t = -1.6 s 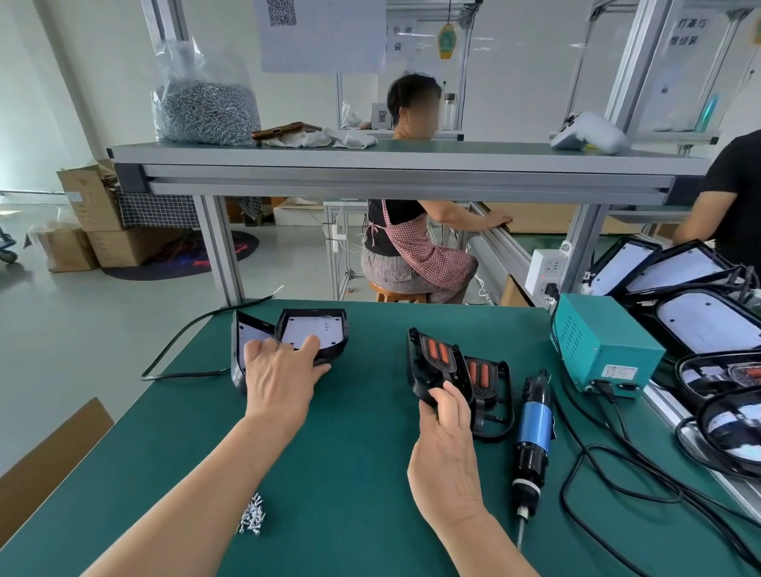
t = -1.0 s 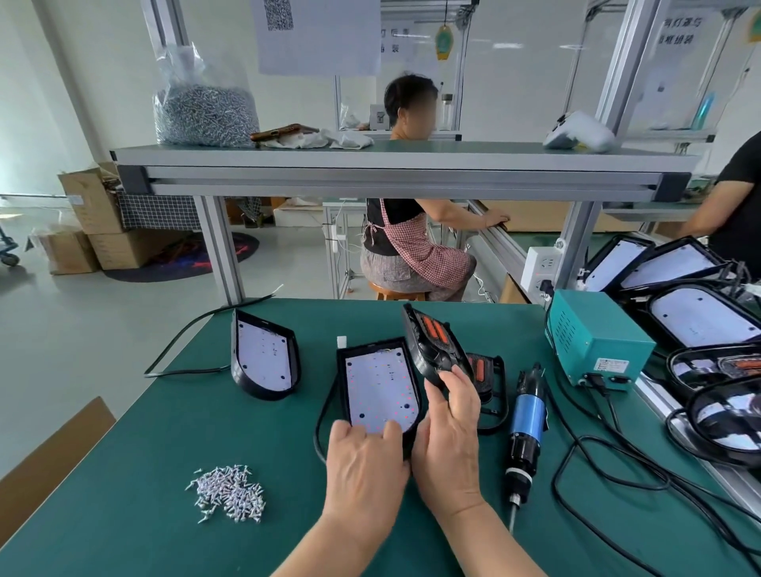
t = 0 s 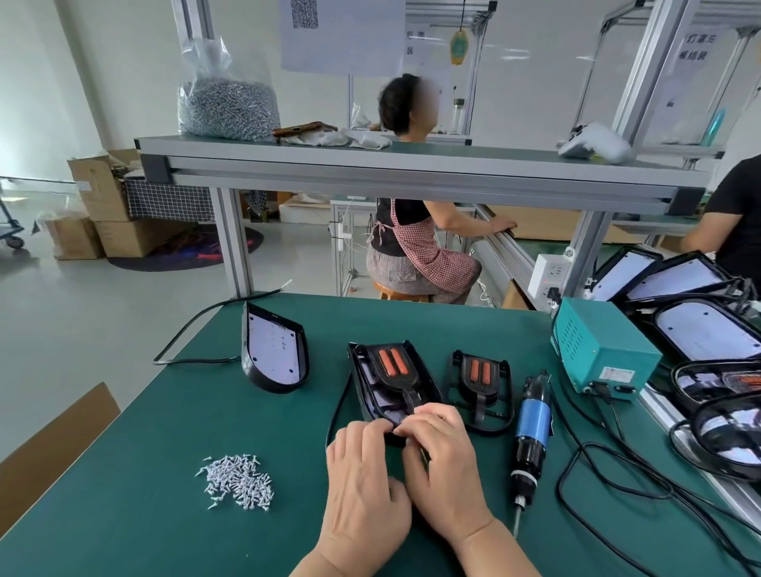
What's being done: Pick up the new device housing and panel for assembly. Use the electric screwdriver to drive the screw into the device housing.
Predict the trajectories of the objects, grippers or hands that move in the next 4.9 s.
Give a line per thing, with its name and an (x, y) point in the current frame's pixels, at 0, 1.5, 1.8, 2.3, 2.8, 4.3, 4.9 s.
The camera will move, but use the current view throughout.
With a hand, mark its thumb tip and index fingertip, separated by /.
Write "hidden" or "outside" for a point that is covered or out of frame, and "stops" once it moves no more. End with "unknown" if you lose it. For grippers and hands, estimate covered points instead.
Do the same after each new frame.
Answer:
black housing with white panel and cable: (388, 396) (396, 418) (417, 449) (416, 453) stops
black frame with two orange strips: (396, 377) (398, 400) (420, 429) stops
blue and black electric screwdriver: (533, 432) (533, 432) (533, 432) (533, 432) (533, 432) (556, 407) (564, 384)
small silver screw: hidden hidden hidden hidden hidden (331, 413) (412, 441)
left hand: (386, 490)/(395, 431) (349, 454)/(379, 459) (364, 435)/(382, 443) (273, 456)/(277, 461) (278, 482)/(284, 478) (322, 410)/(337, 413) (400, 436)/(409, 435)
right hand: (416, 438)/(397, 430) (399, 474)/(400, 471) (401, 512)/(414, 514) (415, 492)/(426, 500) (524, 440)/(563, 435) (532, 376)/(527, 361) (567, 335)/(574, 351)

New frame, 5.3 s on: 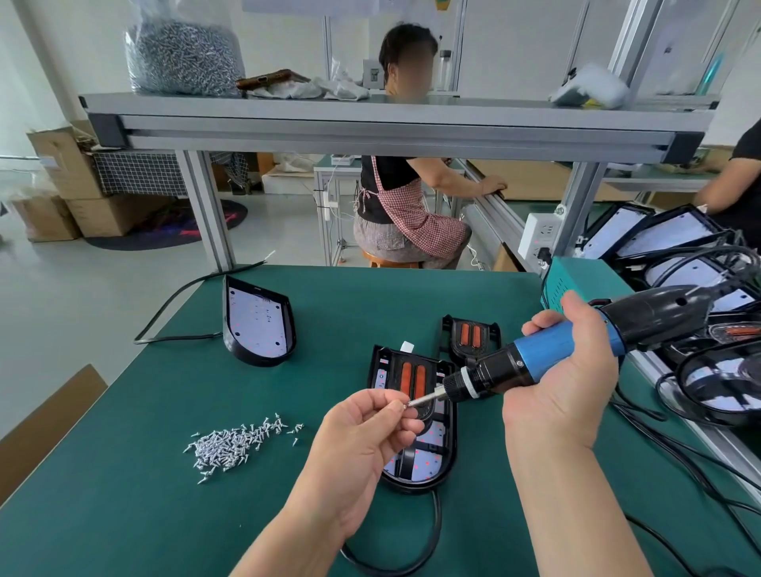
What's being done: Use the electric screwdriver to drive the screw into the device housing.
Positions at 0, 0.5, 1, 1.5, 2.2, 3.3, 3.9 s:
blue and black electric screwdriver: (557, 350) (557, 357) (566, 361) (566, 377) (572, 373) (510, 283) (503, 279)
small silver screw: (404, 407) (408, 407) (417, 411) (431, 416) (435, 426) (439, 376) (438, 377)
left hand: (395, 402)/(405, 402) (397, 410)/(407, 407) (403, 415)/(413, 410) (417, 418)/(434, 419) (386, 387)/(354, 369) (404, 408)/(387, 388) (403, 407)/(387, 388)

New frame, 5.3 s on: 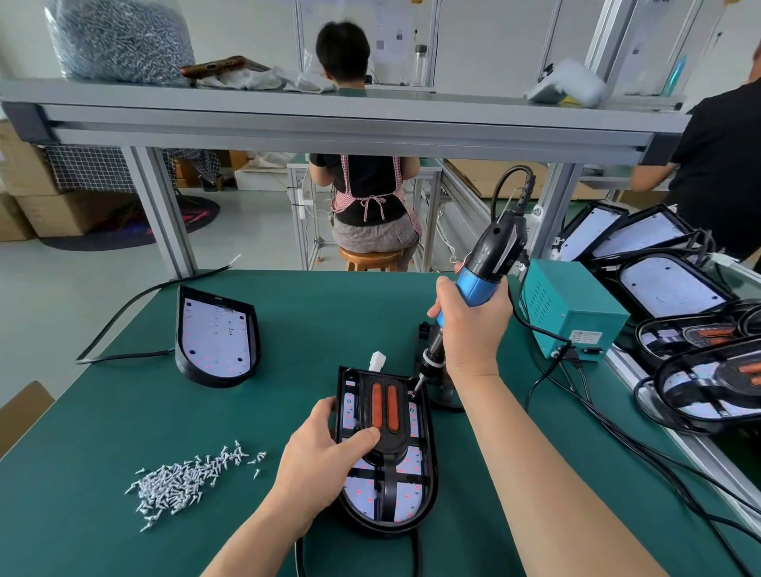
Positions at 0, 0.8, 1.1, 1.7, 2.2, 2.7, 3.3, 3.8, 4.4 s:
blue and black electric screwdriver: (472, 293) (442, 295) (499, 302) (522, 409) (523, 413) (519, 415) (547, 411) (545, 414) (565, 407)
small silver screw: hidden hidden hidden hidden hidden hidden (398, 477) (394, 489) (420, 455)
left hand: (375, 430)/(361, 408) (377, 431)/(364, 410) (379, 426)/(362, 403) (358, 403)/(336, 392) (263, 469)/(250, 469) (294, 461)/(294, 473) (388, 485)/(384, 448) (384, 489)/(402, 470) (400, 481)/(369, 441)
right hand: (442, 281)/(457, 270) (411, 289)/(423, 279) (468, 287)/(487, 282) (510, 375)/(516, 383) (516, 376)/(517, 382) (515, 375)/(520, 385) (540, 364)/(550, 375) (532, 367)/(545, 377) (557, 364)/(567, 373)

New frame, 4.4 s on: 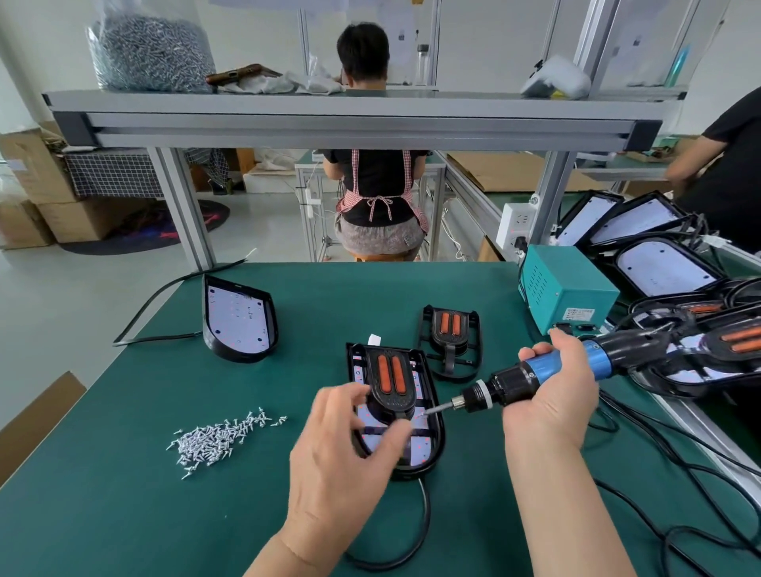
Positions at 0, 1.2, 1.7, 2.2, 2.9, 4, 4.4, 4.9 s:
blue and black electric screwdriver: (554, 366) (489, 319) (491, 316) (496, 325) (502, 323) (536, 358) (538, 355) (544, 356)
left hand: (406, 425)/(379, 394) (387, 416)/(356, 371) (386, 417)/(363, 375) (389, 416)/(370, 377) (388, 418)/(370, 381) (271, 416)/(276, 414) (275, 417)/(277, 419) (391, 448)/(379, 418)
right hand: (546, 329)/(555, 337) (453, 307)/(468, 297) (457, 312)/(473, 307) (458, 314)/(473, 302) (465, 313)/(480, 302) (521, 326)/(543, 324) (520, 324)/(537, 321) (531, 320)/(544, 320)

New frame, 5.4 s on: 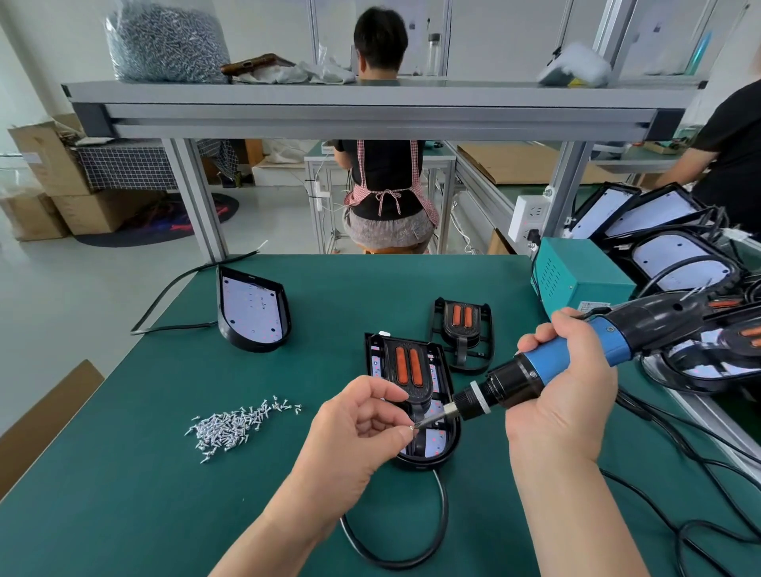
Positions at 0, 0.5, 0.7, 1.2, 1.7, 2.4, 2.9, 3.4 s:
blue and black electric screwdriver: (564, 355) (568, 358) (569, 358) (564, 362) (548, 326) (460, 299) (447, 301) (446, 308)
small silver screw: (415, 428) (417, 432) (418, 432) (418, 429) (412, 398) (385, 408) (380, 415) hidden
left hand: (410, 433)/(408, 403) (411, 438)/(409, 407) (410, 438)/(413, 407) (408, 436)/(422, 415) (380, 396)/(369, 374) (388, 366)/(372, 366) (396, 368)/(372, 369) (400, 370)/(373, 373)
right hand: (552, 315)/(560, 316) (555, 317)/(561, 315) (555, 319)/(564, 319) (551, 326)/(562, 332) (534, 293)/(550, 294) (424, 290)/(440, 278) (410, 292)/(426, 280) (406, 300)/(423, 293)

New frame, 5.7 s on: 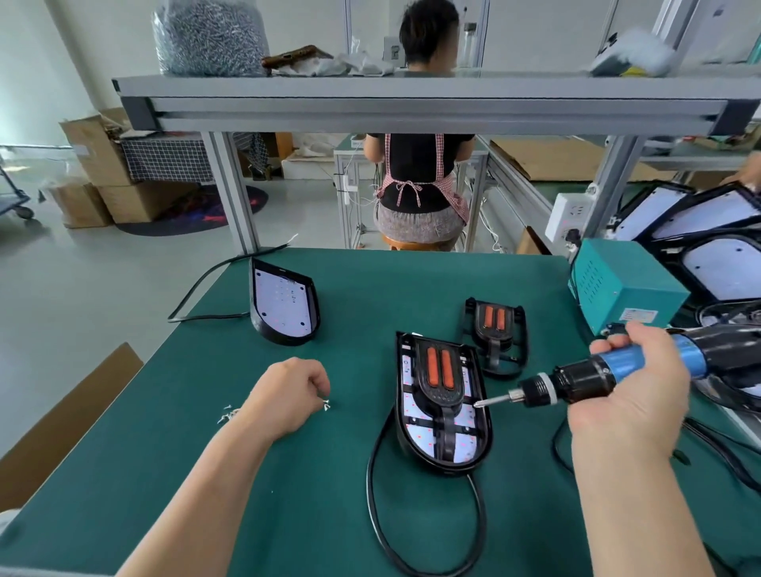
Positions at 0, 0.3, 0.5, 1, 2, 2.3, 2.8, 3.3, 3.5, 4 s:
blue and black electric screwdriver: hidden (618, 363) (614, 363) (609, 361) (606, 371) (605, 370) (594, 373) (586, 374) (581, 373) (587, 349)
left hand: (312, 398)/(325, 395) (317, 406)/(328, 405) (316, 408)/(323, 409) (324, 405)/(323, 404) (331, 359)/(344, 356) (334, 347)/(343, 338) (356, 387)/(369, 386) (324, 389)/(332, 377) (330, 391)/(330, 390) (425, 409)/(418, 397)

